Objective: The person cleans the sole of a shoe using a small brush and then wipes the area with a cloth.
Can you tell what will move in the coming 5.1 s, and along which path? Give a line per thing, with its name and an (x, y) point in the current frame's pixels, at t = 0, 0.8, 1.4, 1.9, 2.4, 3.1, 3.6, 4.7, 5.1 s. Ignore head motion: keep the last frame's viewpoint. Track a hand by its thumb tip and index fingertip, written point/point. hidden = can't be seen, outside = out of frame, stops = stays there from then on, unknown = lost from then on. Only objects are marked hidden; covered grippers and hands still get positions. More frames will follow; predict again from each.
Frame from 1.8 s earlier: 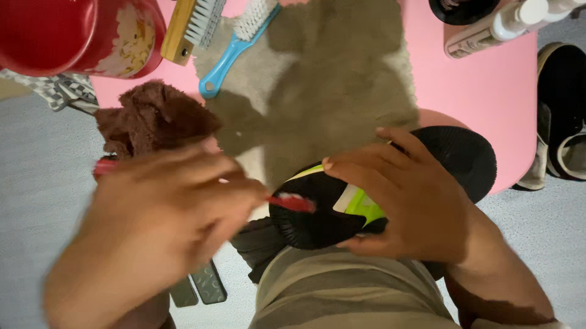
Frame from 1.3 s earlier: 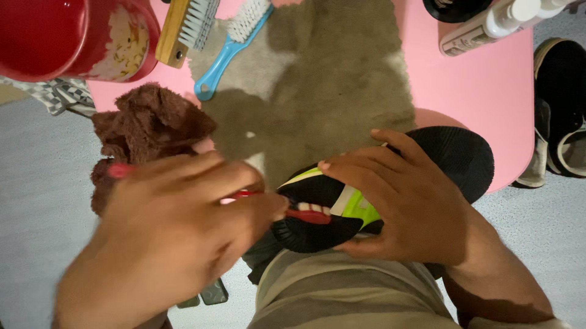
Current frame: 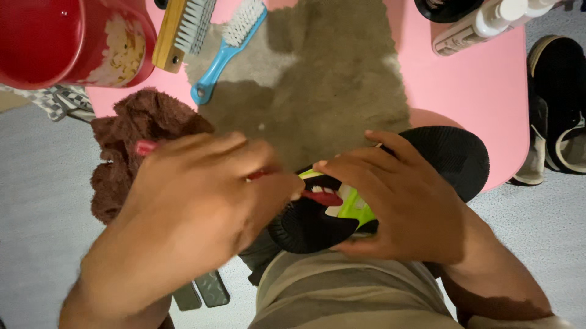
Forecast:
red toothbrush: (252, 175) (210, 202) (208, 212) (191, 210) (179, 212) (255, 165) (232, 185) (213, 194) (190, 172)
left hand: (295, 188)/(286, 193) (242, 212)/(244, 221) (230, 218)/(246, 235) (213, 214)/(214, 218) (205, 218)/(209, 218) (295, 187)/(272, 183) (276, 192)/(244, 205) (260, 204)/(239, 212) (235, 169)/(205, 188)

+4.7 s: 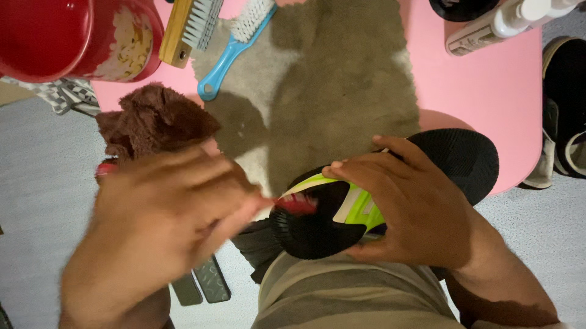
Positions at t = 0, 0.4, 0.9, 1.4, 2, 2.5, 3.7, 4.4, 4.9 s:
red toothbrush: (220, 192) (197, 168) (224, 198) (201, 201) (196, 209) (218, 219) (219, 238) (220, 239) (211, 226)
left hand: (267, 203)/(246, 210) (242, 167)/(212, 186) (264, 210)/(244, 213) (226, 211)/(219, 213) (216, 214)/(204, 216) (239, 229)/(231, 222) (237, 249)/(226, 250) (244, 253)/(232, 247) (241, 232)/(231, 239)

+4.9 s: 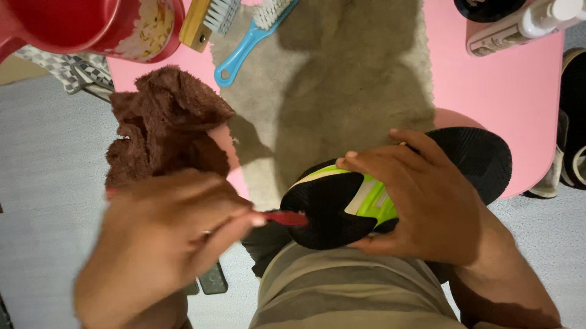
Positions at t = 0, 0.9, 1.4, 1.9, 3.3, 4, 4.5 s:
red toothbrush: (224, 210) (226, 206) (235, 210) (240, 213) (260, 104) (273, 101) (273, 101)
brown fluffy cloth: (167, 135) (167, 135) (167, 135) (167, 135) (167, 135) (172, 163) (122, 229)
left hand: (259, 215)/(247, 222) (262, 209)/(251, 218) (269, 221)/(253, 218) (271, 217)/(247, 225) (204, 149)/(197, 123) (155, 221)/(153, 215) outside/(51, 283)

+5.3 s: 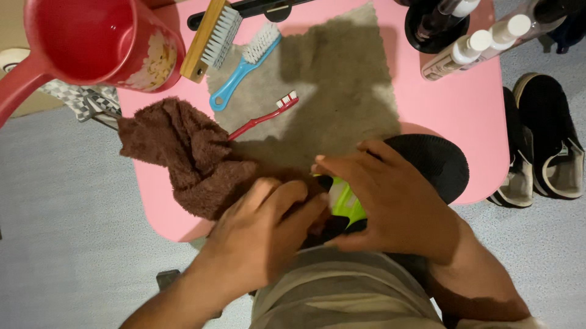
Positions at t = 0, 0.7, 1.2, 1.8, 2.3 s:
black and neon green sneaker: (366, 190) (361, 190) (359, 190) (353, 191) (353, 190)
brown fluffy cloth: (203, 164) (207, 173) (201, 175) (183, 166) (165, 169)
left hand: (311, 232)/(323, 203) (303, 257)/(330, 231) (309, 251)/(324, 239) (294, 224)/(293, 196) (223, 240)/(248, 219)

